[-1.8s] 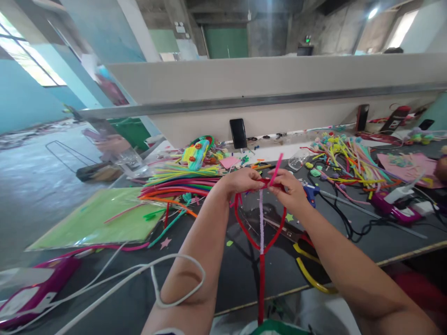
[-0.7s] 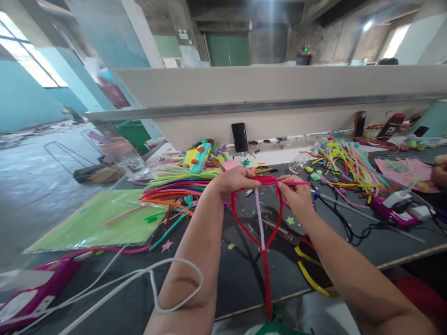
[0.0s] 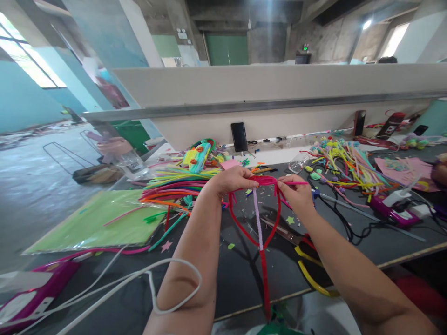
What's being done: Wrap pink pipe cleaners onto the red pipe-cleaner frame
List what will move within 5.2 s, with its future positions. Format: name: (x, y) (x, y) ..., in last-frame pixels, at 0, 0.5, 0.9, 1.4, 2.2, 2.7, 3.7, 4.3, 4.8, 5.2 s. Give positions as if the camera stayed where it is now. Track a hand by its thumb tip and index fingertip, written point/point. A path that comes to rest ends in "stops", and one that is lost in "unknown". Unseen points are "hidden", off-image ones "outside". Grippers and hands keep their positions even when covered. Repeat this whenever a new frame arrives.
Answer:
left hand: (260, 186)/(250, 189) (261, 185)/(254, 189) (261, 186)/(257, 188) (261, 185)/(260, 186) (262, 191)/(259, 193) (264, 192)/(258, 194) (271, 190)/(271, 190) stops
right hand: (279, 183)/(280, 184) (279, 183)/(283, 185) (279, 183)/(285, 186) (276, 186)/(281, 187) (272, 190)/(273, 191) (272, 187)/(274, 186) (273, 187)/(273, 189) (273, 186)/(275, 191) stops

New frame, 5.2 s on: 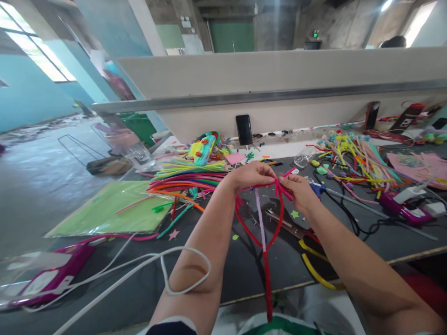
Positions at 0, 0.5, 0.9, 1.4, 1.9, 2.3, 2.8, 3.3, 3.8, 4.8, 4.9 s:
pink pipe cleaner: (279, 181) (280, 180) (275, 177) (274, 180) (273, 189) (272, 188) (275, 186) (278, 182) (275, 180) (270, 186) (269, 186)
right hand: (279, 178)/(284, 185) (278, 179)/(282, 186) (281, 178)/(280, 179) (275, 184)/(272, 183) (273, 186)/(275, 189) (271, 192)/(271, 189) (274, 186)/(273, 187) (276, 182)/(277, 185) (293, 169)/(292, 166) (278, 190)/(277, 192) (278, 191)/(276, 191)

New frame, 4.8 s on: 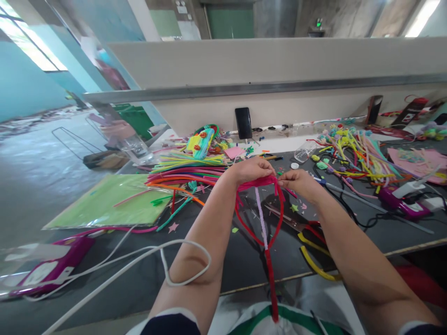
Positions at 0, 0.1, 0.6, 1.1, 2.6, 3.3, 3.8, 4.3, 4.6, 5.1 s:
red pipe-cleaner frame with lilac spine: (263, 223) (263, 224) (273, 212) (259, 188) (252, 208) (257, 207) (261, 207) (260, 212) stops
pink pipe cleaner: (270, 180) (269, 180) (276, 169) (261, 148) (258, 170) (252, 171) (253, 173) (255, 172) (256, 167) (259, 170)
left hand: (272, 175)/(276, 178) (270, 176)/(276, 176) (272, 148)/(277, 134) (274, 171)/(271, 164) (272, 177)/(268, 182) (271, 178)/(273, 179) (272, 176)/(273, 181) (278, 179)/(279, 185) (246, 167)/(246, 163) (245, 174)/(246, 177)
right hand: (278, 184)/(277, 185) (278, 185)/(275, 185) (287, 174)/(285, 177) (290, 163)/(285, 165) (272, 185)/(275, 189) (272, 183)/(271, 183) (272, 184)/(274, 184) (274, 184)/(274, 186) (275, 182)/(277, 184) (277, 180)/(278, 183)

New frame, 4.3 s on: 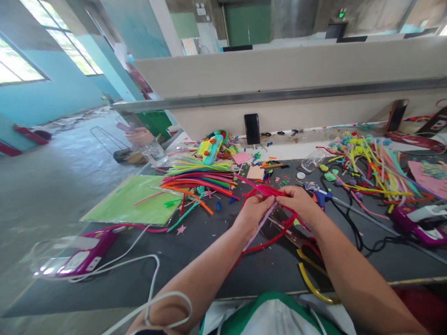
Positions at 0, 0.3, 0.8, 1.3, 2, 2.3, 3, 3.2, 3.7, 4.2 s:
red pipe-cleaner frame with lilac spine: (259, 227) (258, 228) (259, 228) (258, 229) (257, 230) (256, 232) (255, 231) (254, 231) (254, 231) (254, 234)
left hand: (278, 197)/(280, 201) (246, 185)/(247, 179) (247, 189)/(248, 191) (262, 213)/(265, 210) (252, 200)/(249, 201) (248, 186)/(246, 186) (269, 198)/(269, 197) (268, 196)/(268, 196) (260, 194)/(261, 193) (244, 197)/(250, 199)

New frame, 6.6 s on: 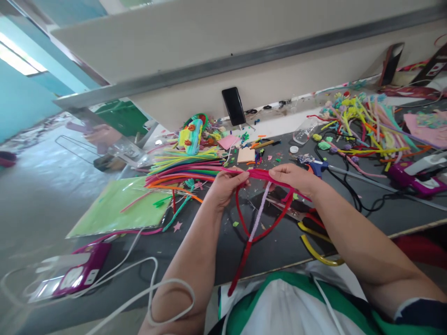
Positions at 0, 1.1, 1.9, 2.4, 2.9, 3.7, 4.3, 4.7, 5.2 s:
red pipe-cleaner frame with lilac spine: (257, 219) (257, 222) (260, 225) (262, 229) (262, 234) stops
pink pipe cleaner: (249, 173) (252, 176) (255, 180) (256, 182) stops
left hand: (250, 174)/(248, 177) (256, 177)/(252, 181) (259, 180)/(257, 185) (260, 183)/(256, 186) (258, 188)/(256, 189) stops
right hand: (267, 175)/(266, 185) (272, 187)/(270, 189) (265, 181)/(266, 187) (266, 185)/(265, 186) (260, 182)/(261, 185) (255, 186)/(264, 188) (259, 189)/(261, 187) stops

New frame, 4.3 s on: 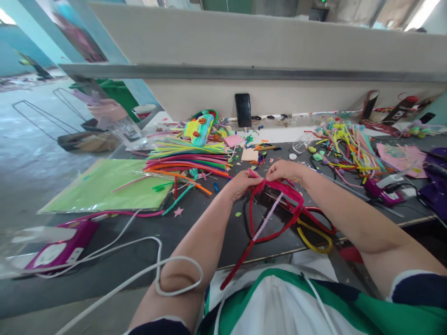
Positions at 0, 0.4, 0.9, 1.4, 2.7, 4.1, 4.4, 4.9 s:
red pipe-cleaner frame with lilac spine: (264, 221) (264, 222) (265, 223) (267, 222) (273, 228) (276, 226) stops
pink pipe cleaner: (261, 179) (261, 179) (262, 179) (263, 179) (267, 189) stops
left hand: (265, 180)/(261, 182) (265, 180)/(261, 182) (266, 181)/(262, 182) (264, 181)/(263, 179) (269, 187)/(264, 186) (272, 194)/(273, 183) (277, 197)/(278, 185) (274, 194)/(270, 193)

